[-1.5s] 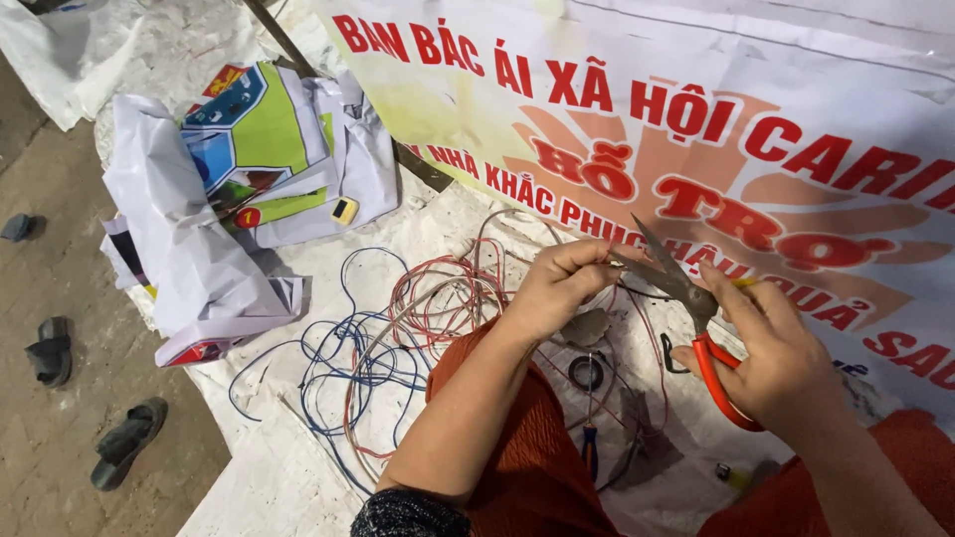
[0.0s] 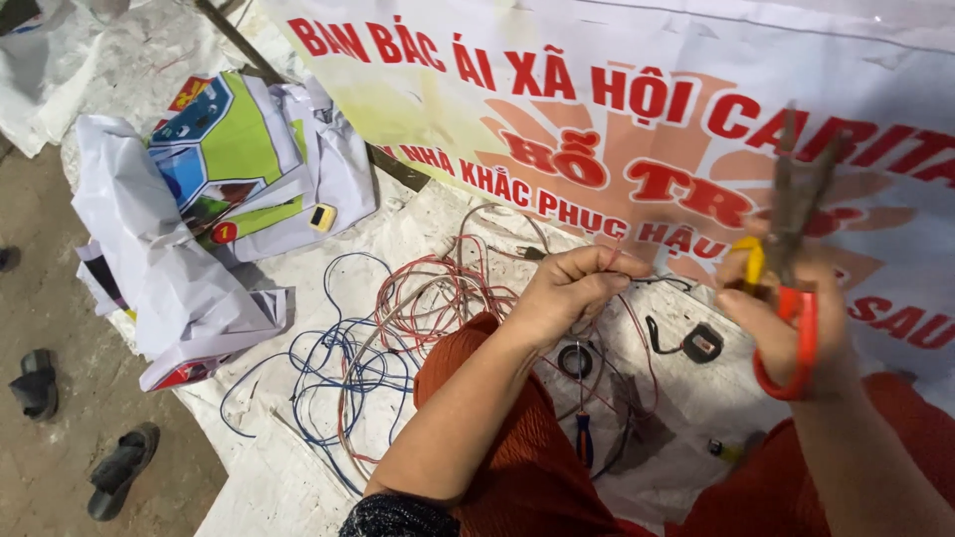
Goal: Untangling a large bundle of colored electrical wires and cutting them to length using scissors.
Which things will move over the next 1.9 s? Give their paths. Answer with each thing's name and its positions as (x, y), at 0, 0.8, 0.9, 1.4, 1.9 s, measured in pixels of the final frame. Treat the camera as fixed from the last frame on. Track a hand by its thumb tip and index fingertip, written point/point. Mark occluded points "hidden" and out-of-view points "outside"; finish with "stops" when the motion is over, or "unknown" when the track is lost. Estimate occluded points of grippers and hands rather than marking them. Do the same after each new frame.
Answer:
scissors with orange and yellow handles: (783, 251) (695, 283) (706, 283) (759, 244) (725, 254)
thin red electrical wire: (616, 283) (648, 298) (648, 296) (634, 287) (646, 289)
left hand: (620, 286)/(636, 270) (647, 290)/(655, 293) (647, 285)/(657, 293) (649, 290)/(655, 287) (652, 295)/(652, 287)
right hand: (733, 307)/(734, 257) (675, 295)/(693, 247) (679, 293)/(697, 247) (711, 287)/(749, 213) (687, 298)/(702, 229)

